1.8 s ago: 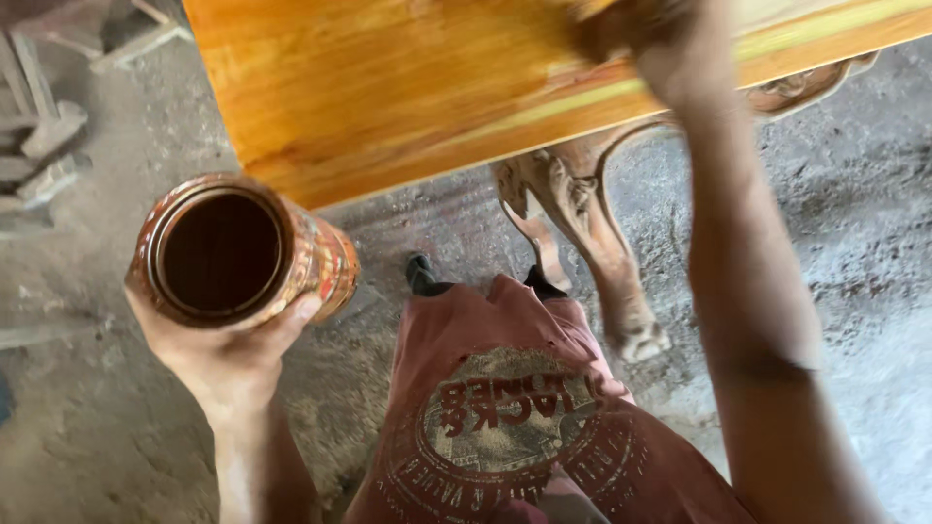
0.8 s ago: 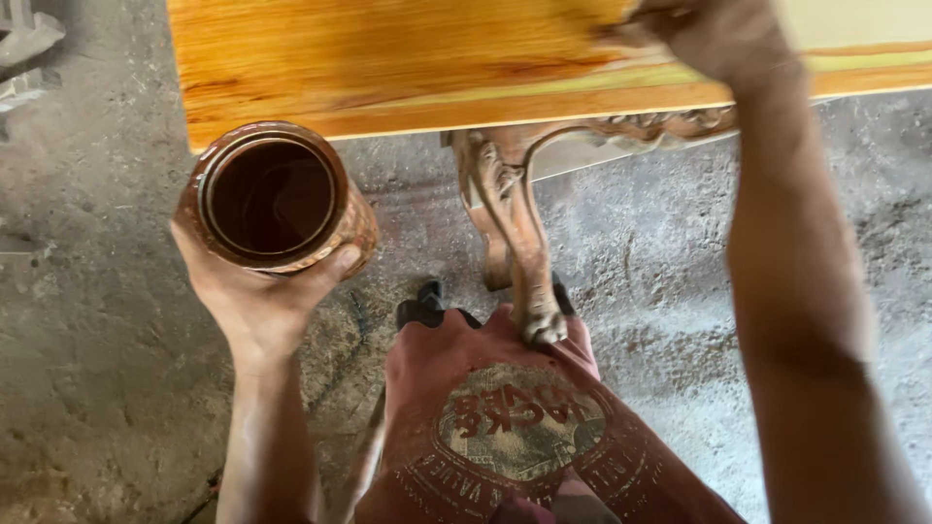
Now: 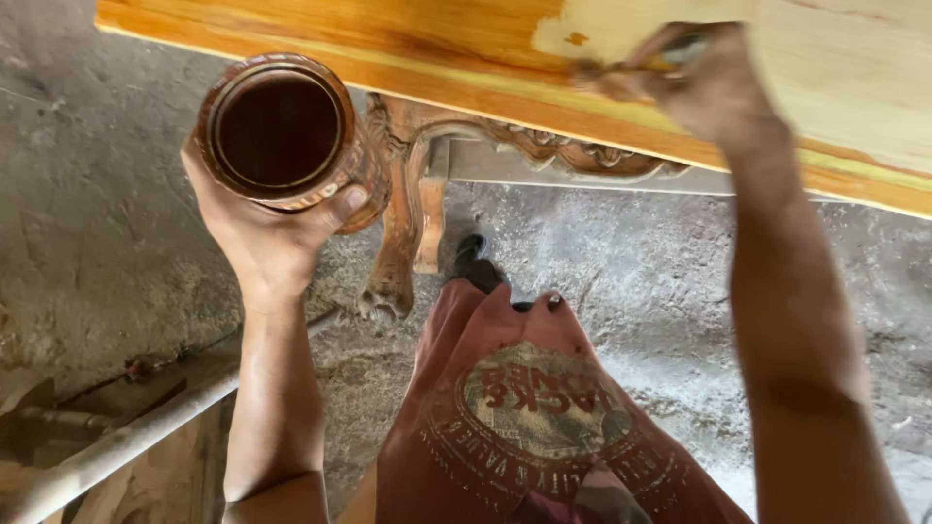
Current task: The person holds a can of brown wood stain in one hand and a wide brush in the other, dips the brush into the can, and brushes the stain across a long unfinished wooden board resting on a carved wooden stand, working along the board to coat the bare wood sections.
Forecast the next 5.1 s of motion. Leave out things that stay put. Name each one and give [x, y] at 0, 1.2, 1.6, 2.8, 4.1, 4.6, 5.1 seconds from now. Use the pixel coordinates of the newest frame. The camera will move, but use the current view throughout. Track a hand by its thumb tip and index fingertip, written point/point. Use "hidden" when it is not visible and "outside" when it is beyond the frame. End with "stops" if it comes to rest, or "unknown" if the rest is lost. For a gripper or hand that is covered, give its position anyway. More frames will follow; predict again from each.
open can of wood stain: [284, 135] [254, 52] [261, 56] [524, 1] [409, 4] [423, 14] [429, 20]
wide paintbrush with yellow handle: [641, 70] outside outside outside [774, 30] [882, 41] outside
left hand: [365, 189]/[237, 124] [336, 110]/[200, 38] [337, 116]/[210, 46] [550, 77]/outside [460, 76]/outside [473, 84]/outside [476, 86]/outside
right hand: [636, 75]/[644, 75] outside outside outside [808, 22]/[793, 58] [897, 8]/[881, 25] outside

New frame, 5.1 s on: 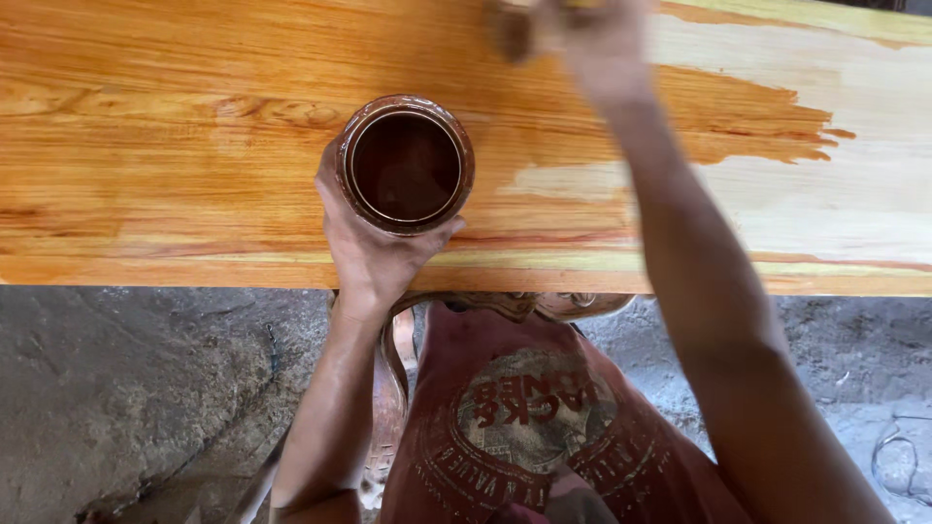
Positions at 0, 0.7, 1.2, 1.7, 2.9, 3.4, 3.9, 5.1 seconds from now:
open can of wood stain: [405, 164] [416, 158] [405, 153] [398, 148] [290, 193] [292, 182] [295, 170] [371, 174]
wide paintbrush with yellow handle: [536, 17] [562, 3] outside outside [602, 151] [748, 193] [767, 229] [647, 185]
left hand: [464, 216]/[349, 134] [471, 208]/[356, 127] [462, 205]/[346, 122] [454, 201]/[335, 120] [372, 244]/[222, 183] [373, 232]/[228, 164] [377, 230]/[224, 147] [435, 235]/[315, 145]
right hand: [609, 36]/[612, 2] outside [617, 2]/[621, 1] [769, 6]/outside [591, 153]/[593, 153] [721, 180]/[715, 176] [776, 215]/[761, 213] [676, 186]/[664, 187]

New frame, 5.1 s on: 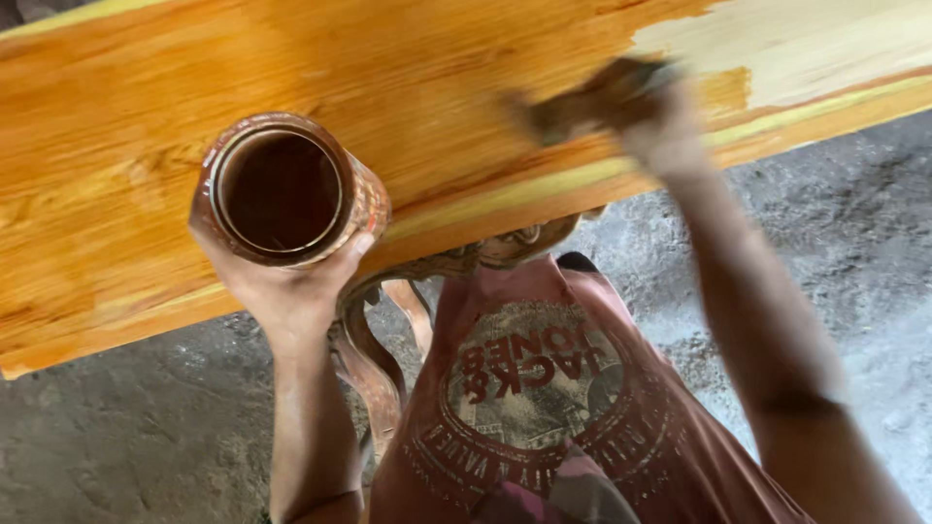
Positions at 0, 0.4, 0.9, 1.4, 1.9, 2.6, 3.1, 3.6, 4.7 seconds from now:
open can of wood stain: [287, 191] [296, 191] [308, 203] [412, 165] [474, 101] [606, 73] [582, 70] [561, 74] [590, 86]
wide paintbrush with yellow handle: [590, 105] [576, 66] [659, 1] [433, 176] [625, 32] outside outside outside outside
left hand: [370, 225]/[227, 183] [374, 228]/[237, 188] [393, 243]/[249, 202] [471, 205]/[341, 140] [524, 154]/[394, 71] [667, 114]/[559, 65] [646, 116]/[534, 58] [627, 118]/[511, 61] [659, 120]/[542, 77]
right hand: [617, 95]/[609, 100] [573, 52]/[579, 58] [644, 4]/outside [431, 194]/[430, 173] [647, 2]/[638, 16] outside outside outside outside

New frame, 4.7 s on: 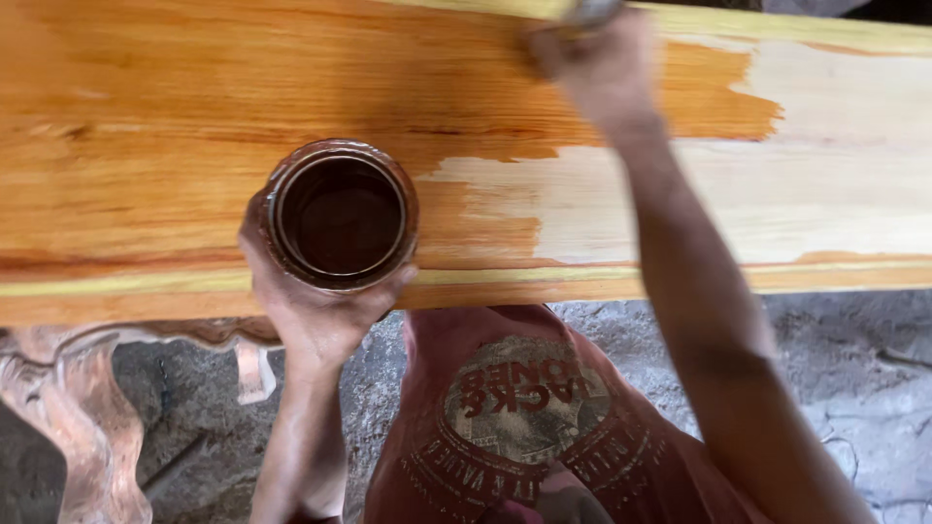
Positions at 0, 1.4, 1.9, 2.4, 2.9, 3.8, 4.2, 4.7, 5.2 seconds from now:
open can of wood stain: [341, 215] [455, 179] [467, 179] [537, 190] [570, 175] [464, 156] [402, 165] [312, 195] [260, 210]
wide paintbrush with yellow handle: [568, 32] [781, 90] [638, 178] [828, 153] [648, 164] [711, 203] [557, 173] [656, 160] [750, 186]
left hand: [412, 263]/[285, 195] [505, 235]/[416, 153] [512, 236]/[428, 148] [559, 244]/[491, 143] [585, 225]/[532, 128] [510, 227]/[427, 135] [463, 227]/[362, 141] [385, 256]/[246, 183] [348, 274]/[191, 206]
right hand: [576, 43]/[588, 48] [806, 79]/[805, 80] [673, 180]/[665, 174] [803, 179]/[814, 172] [620, 171]/[635, 164] [786, 212]/[745, 202] [570, 181]/[569, 179] [669, 153]/[665, 166] [727, 169]/[739, 174]

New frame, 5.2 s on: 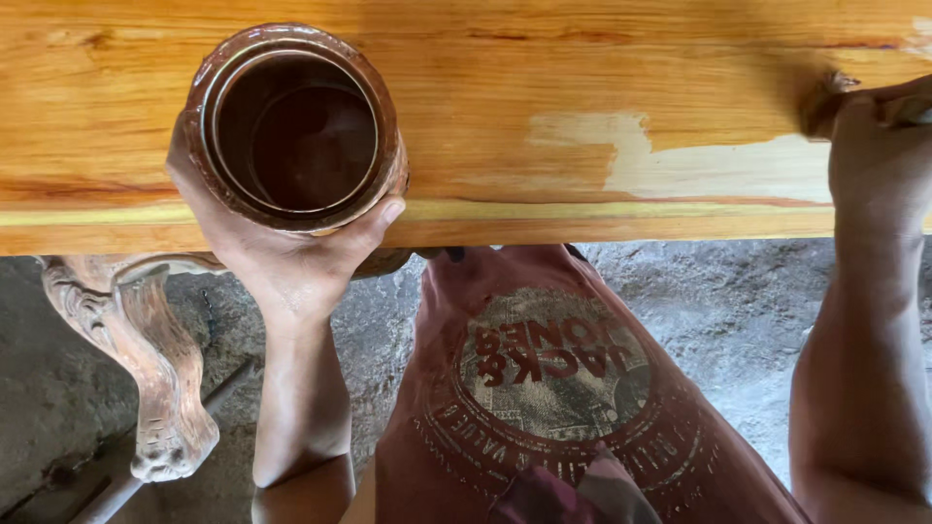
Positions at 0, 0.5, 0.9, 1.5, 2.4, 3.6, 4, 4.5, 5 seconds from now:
open can of wood stain: [294, 130] [309, 111] [354, 108] [259, 137] [260, 128] [433, 28] [686, 83] outside outside
wide paintbrush with yellow handle: [859, 106] [817, 158] [633, 210] [429, 214] [768, 183] [855, 167] outside outside outside
left hand: [393, 205]/[217, 123] [402, 189]/[236, 94] [432, 188]/[281, 81] [370, 203]/[173, 118] [359, 190]/[175, 104] [497, 151]/outside [707, 176]/[643, 36] outside/[922, 86] [916, 153]/outside
right hand: [833, 84]/[846, 92] [829, 162]/[801, 141] [615, 212]/[639, 195] [433, 205]/[433, 218] [746, 178]/[751, 174] [908, 170]/[905, 154] outside outside outside

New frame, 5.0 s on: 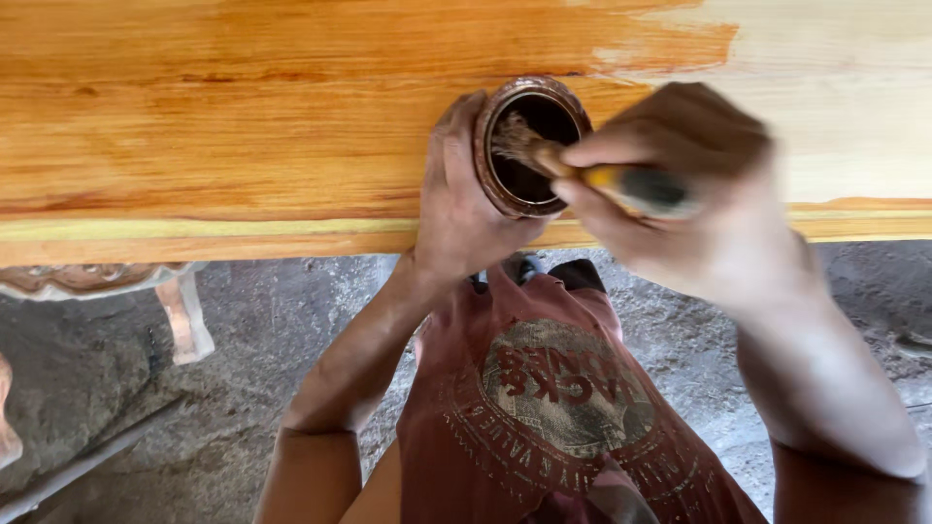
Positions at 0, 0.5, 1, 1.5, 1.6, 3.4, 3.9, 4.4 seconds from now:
open can of wood stain: [533, 147] [577, 105] [473, 106] [414, 114] [414, 112] [424, 132] [427, 129] [435, 124]
wide paintbrush with yellow handle: [582, 169] [790, 96] [619, 159] [630, 89] [557, 94] outside outside [862, 15]
left hand: [560, 188]/[484, 100] [602, 162]/[529, 62] [526, 162]/[429, 79] [480, 166]/[366, 96] [481, 161]/[365, 94] [499, 189]/[366, 114] [496, 184]/[366, 115] [495, 176]/[371, 105]
right hand: [562, 173]/[579, 161] [828, 81]/[838, 86] [624, 162]/[629, 161] [663, 103]/[651, 100] [584, 115]/[594, 109] outside outside [913, 14]/[898, 27]

